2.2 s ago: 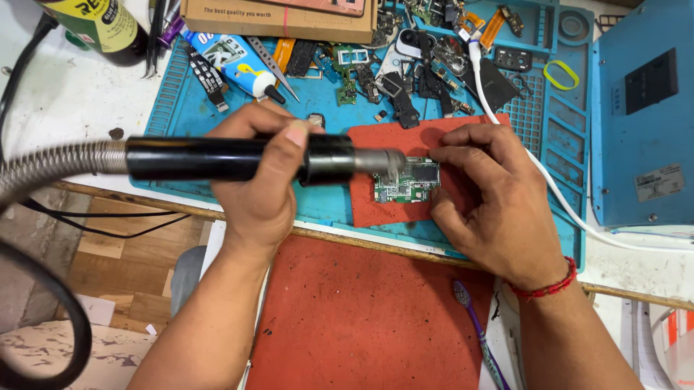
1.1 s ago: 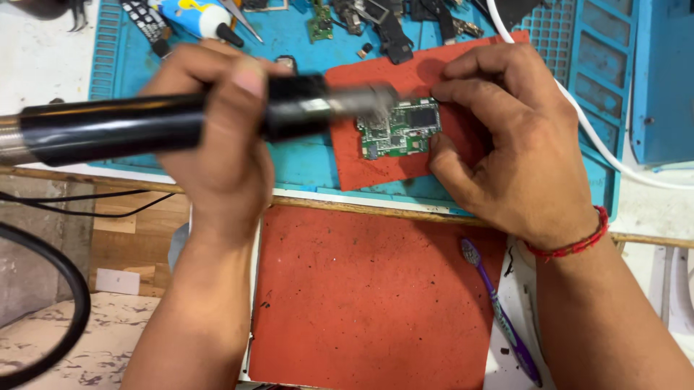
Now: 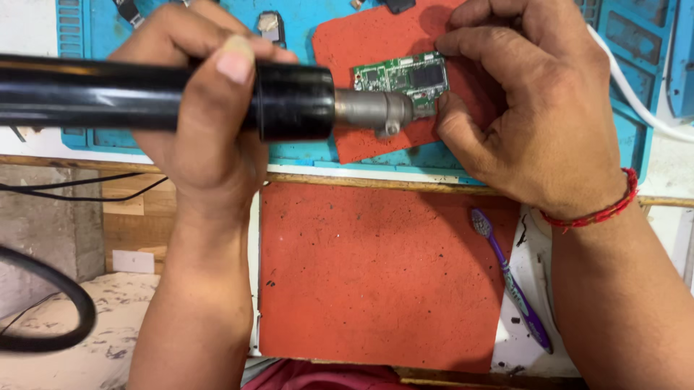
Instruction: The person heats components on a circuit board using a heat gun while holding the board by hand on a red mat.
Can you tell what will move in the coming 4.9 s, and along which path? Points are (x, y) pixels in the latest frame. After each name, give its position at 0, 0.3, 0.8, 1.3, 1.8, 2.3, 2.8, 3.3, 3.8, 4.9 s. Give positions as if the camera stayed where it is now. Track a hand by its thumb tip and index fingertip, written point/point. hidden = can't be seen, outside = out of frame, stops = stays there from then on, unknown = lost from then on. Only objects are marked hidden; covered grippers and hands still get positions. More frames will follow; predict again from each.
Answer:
black heat gun: (173, 97) (166, 92) (170, 94) (184, 103) (175, 95) (173, 95) (158, 80) (153, 77) (171, 92) (151, 73)
green circuit board: (400, 88) (405, 97) (407, 95) (406, 94) (405, 91) (404, 93) (408, 89) (409, 88) (413, 79) (406, 76)
left hand: (214, 47)/(233, 72) (222, 26)/(230, 68) (229, 39)/(242, 70) (237, 36)/(247, 67) (233, 26)/(242, 59) (231, 21)/(238, 55) (227, 16)/(239, 56) (210, 10)/(222, 53) (240, 33)/(247, 66) (215, 22)/(230, 49)
right hand: (466, 102)/(454, 54) (461, 106)/(456, 52) (460, 107)/(452, 46) (465, 110)/(453, 47) (460, 103)/(452, 50) (460, 104)/(456, 54) (468, 99)/(457, 40) (470, 98)/(463, 48) (475, 96)/(460, 42) (460, 101)/(463, 58)

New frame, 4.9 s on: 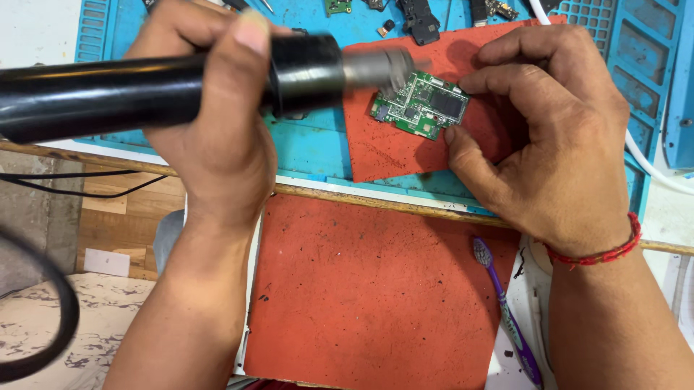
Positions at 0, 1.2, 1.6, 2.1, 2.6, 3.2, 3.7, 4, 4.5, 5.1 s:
black heat gun: (184, 90) (211, 103) (216, 104) (216, 103) (211, 94) (225, 115) (222, 111) (198, 95) (214, 115) (196, 99)
green circuit board: (420, 105) (424, 114) (427, 128) (428, 123) (427, 126) (433, 126) (431, 123) (431, 116) (436, 108) (436, 109)
left hand: (255, 48)/(259, 70) (273, 61)/(278, 82) (285, 58)/(284, 83) (269, 65)/(277, 78) (288, 75)/(288, 86) (278, 72)/(284, 94) (276, 70)/(278, 78) (259, 62)/(265, 80) (267, 71)/(267, 90) (276, 64)/(275, 89)
right hand: (469, 133)/(476, 94) (476, 134)/(473, 92) (493, 121)/(461, 84) (499, 122)/(463, 81) (494, 120)/(459, 82) (495, 141)/(459, 87) (459, 159)/(453, 83) (459, 155)/(464, 85) (459, 145)/(471, 86) (484, 144)/(472, 73)

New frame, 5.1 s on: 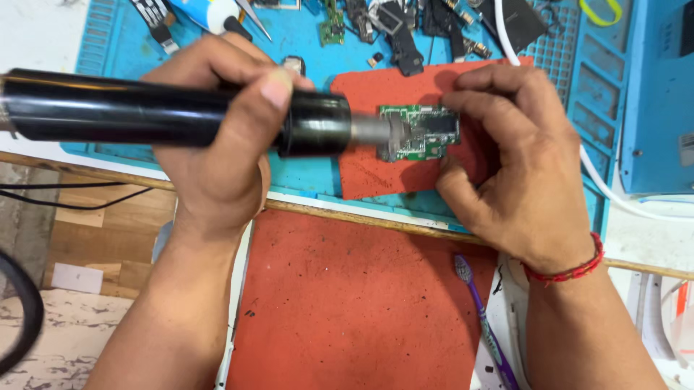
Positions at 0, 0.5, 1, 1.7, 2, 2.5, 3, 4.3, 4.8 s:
black heat gun: (208, 117) (199, 115) (208, 128) (251, 136) (217, 121) (221, 131) (220, 130) (199, 139) (179, 130)
green circuit board: (419, 131) (409, 142) (405, 142) (408, 146) (401, 147) (402, 153) (394, 150) (391, 140) (392, 140)
left hand: (282, 90)/(277, 110) (266, 80)/(270, 99) (267, 99)/(273, 107) (297, 107)/(301, 115) (272, 80)/(272, 91) (276, 97)/(272, 106) (258, 98)/(268, 112) (255, 107)/(261, 110) (253, 94)/(255, 91)
right hand: (460, 164)/(449, 101) (459, 161)/(451, 103) (451, 161)/(447, 105) (456, 167)/(449, 106) (450, 165)/(446, 98) (446, 173)/(435, 109) (439, 173)/(440, 113) (442, 166)/(438, 106) (442, 160)/(435, 101)

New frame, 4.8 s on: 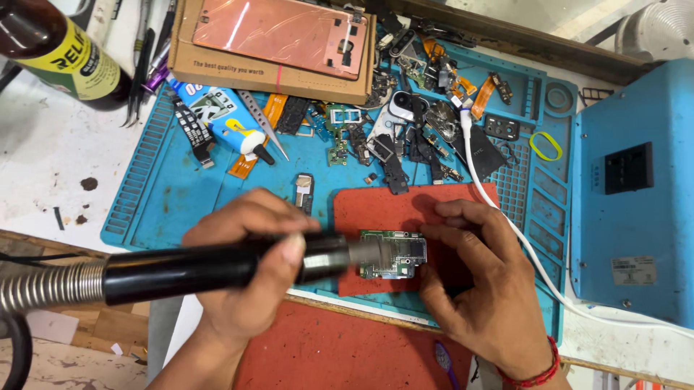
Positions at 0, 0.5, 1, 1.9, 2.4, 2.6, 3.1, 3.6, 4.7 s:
black heat gun: (241, 265) (234, 258) (240, 263) (246, 285) (244, 282) (248, 282) (240, 274) (240, 270) (239, 267)
left hand: (298, 240)/(295, 230) (290, 236)/(290, 233) (300, 250)/(294, 244) (303, 267)/(301, 248) (301, 263)/(298, 248) (302, 257)/(296, 245) (300, 251)/(294, 236) (293, 246)/(283, 240) (290, 243)/(281, 240)

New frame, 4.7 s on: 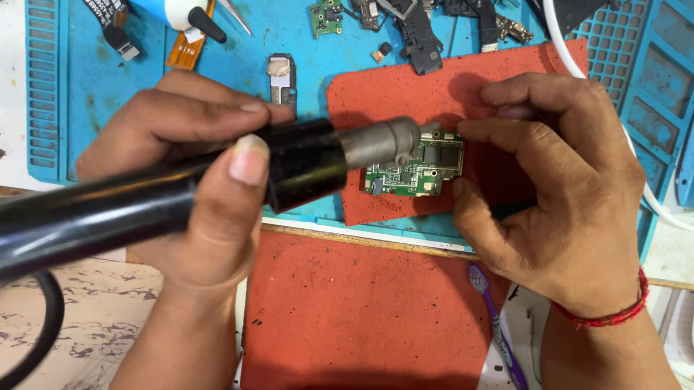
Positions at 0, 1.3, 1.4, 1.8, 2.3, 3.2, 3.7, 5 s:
black heat gun: (182, 197) (235, 191) (242, 184) (214, 160) (242, 189) (186, 171) (184, 162) (230, 175)
green circuit board: (414, 163) (443, 182) (445, 173) (444, 164) (452, 155) (436, 157) (437, 175) (466, 154)
left hand: (261, 156)/(255, 147) (293, 149)/(290, 152) (299, 149)/(300, 151) (279, 125)/(287, 126) (294, 148)/(296, 150) (215, 111)/(230, 113) (211, 114)/(234, 115) (279, 132)/(288, 132)
right hand: (472, 182)/(472, 131) (508, 212)/(517, 147) (508, 204)/(517, 143) (506, 196)/(512, 129) (509, 191)/(522, 123) (452, 216)/(502, 171) (462, 229)/(493, 85) (484, 211)/(510, 93)

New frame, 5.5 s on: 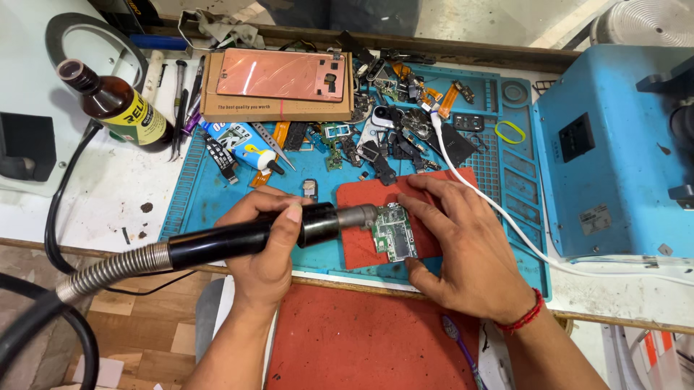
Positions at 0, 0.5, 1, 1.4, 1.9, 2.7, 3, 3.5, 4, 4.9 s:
black heat gun: (269, 234) (268, 242) (268, 235) (264, 231) (274, 248) (270, 244) (266, 237) (259, 238) (252, 244) (252, 237)
green circuit board: (393, 232) (388, 227) (388, 225) (386, 224) (385, 224) (386, 226) (386, 224) (386, 224) (395, 232) (402, 221)
left hand: (298, 216)/(301, 222) (295, 218)/(299, 224) (298, 212)/(297, 215) (293, 209)/(294, 213) (302, 223)/(304, 224) (299, 222)/(301, 223) (299, 220)/(300, 220) (291, 216)/(292, 219) (277, 218)/(282, 224) (282, 214)/(287, 220)
right hand: (413, 265)/(404, 194) (412, 258)/(405, 194) (412, 256)/(404, 195) (410, 256)/(403, 195) (412, 258)/(402, 197) (411, 258)/(403, 198) (411, 258)/(403, 197) (393, 261)/(404, 195) (408, 253)/(395, 202) (418, 244)/(413, 195)

